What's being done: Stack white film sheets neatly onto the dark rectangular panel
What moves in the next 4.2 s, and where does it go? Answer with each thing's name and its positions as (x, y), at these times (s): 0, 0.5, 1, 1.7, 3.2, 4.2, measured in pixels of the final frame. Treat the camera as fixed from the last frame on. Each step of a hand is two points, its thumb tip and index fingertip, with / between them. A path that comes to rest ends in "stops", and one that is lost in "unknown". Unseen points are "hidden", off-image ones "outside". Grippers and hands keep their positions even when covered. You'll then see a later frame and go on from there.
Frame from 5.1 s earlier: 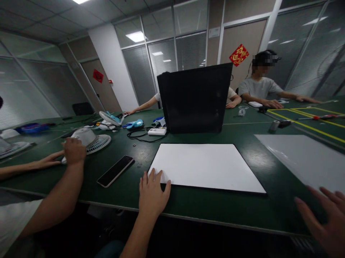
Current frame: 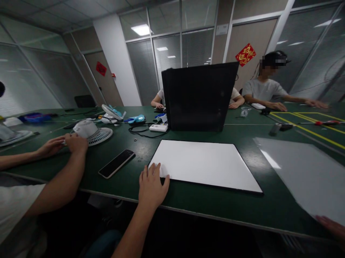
translucent film sheet: hidden hidden hidden (200, 163) (185, 164) hidden
translucent film sheet: hidden hidden (309, 175) (309, 175) hidden (198, 162)
left hand: (164, 176)/(159, 165) (165, 176)/(159, 165) (164, 175)/(156, 164) (164, 175)/(157, 166) (164, 176)/(157, 167) (160, 174)/(152, 165)

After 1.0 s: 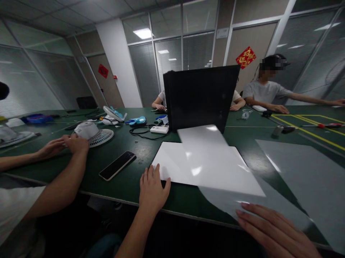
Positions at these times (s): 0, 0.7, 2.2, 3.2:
translucent film sheet: hidden (202, 166) (186, 166) hidden
translucent film sheet: (313, 179) (313, 179) hidden (200, 165)

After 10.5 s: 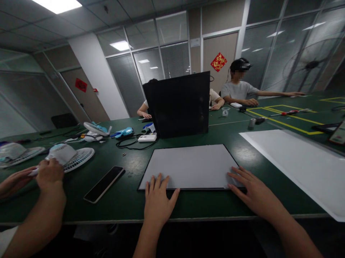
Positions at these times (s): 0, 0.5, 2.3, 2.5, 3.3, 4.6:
translucent film sheet: (298, 161) (298, 161) hidden (210, 166) (189, 167) (191, 167)
left hand: (176, 189)/(168, 178) (175, 189)/(168, 178) (175, 189)/(166, 176) (175, 189)/(162, 174) (178, 191)/(174, 177) (155, 184)/(146, 179)

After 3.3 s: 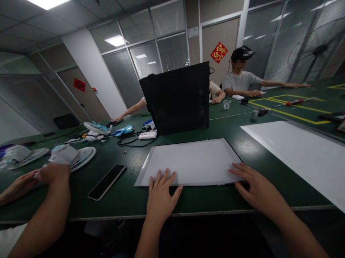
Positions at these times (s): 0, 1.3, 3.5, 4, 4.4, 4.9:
translucent film sheet: hidden (301, 149) hidden hidden (198, 159) (191, 163)
left hand: (179, 186)/(175, 173) (156, 181)/(148, 176) (153, 184)/(150, 179) (152, 184)/(150, 179) (152, 184)/(151, 180) (148, 185)/(139, 175)

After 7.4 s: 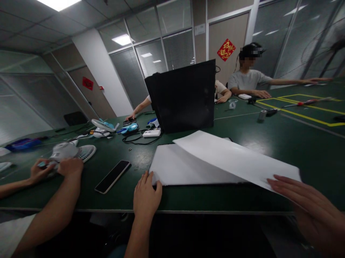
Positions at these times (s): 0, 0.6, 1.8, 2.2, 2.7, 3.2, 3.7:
opaque white sheet: (234, 158) (196, 162) stops
right hand: (288, 201)/(275, 186) (258, 184)/(248, 176) (254, 186)/(248, 176) stops

